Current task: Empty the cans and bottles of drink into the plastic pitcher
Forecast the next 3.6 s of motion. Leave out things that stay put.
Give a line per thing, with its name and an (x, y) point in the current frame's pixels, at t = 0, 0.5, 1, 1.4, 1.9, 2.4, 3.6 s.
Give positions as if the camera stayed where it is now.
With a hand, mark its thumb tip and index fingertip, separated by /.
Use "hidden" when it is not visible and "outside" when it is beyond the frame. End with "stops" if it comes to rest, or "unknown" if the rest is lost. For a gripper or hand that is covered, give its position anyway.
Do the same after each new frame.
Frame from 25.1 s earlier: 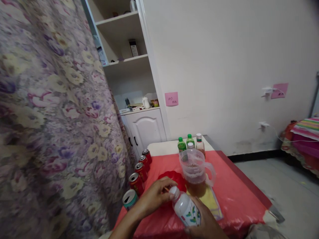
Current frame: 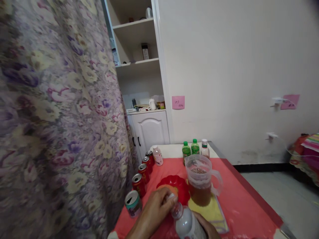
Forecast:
white cap of red-label bottle: (172, 199) (176, 205) (178, 203) (179, 201) (178, 201) (179, 202) (182, 206)
left hand: (176, 198)/(175, 204) (182, 208)/(178, 210) (182, 213)/(188, 203) (181, 204)/(180, 194) (181, 211)/(186, 194) (181, 212)/(185, 190) (189, 216)/(187, 210)

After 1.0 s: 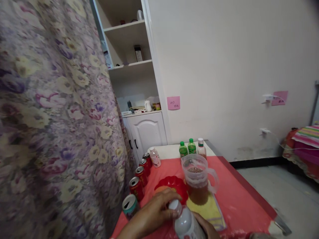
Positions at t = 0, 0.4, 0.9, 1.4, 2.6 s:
left hand: (179, 215)/(185, 205) (178, 207)/(178, 196) (178, 213)/(183, 195) (178, 215)/(182, 192) (186, 218)/(184, 212)

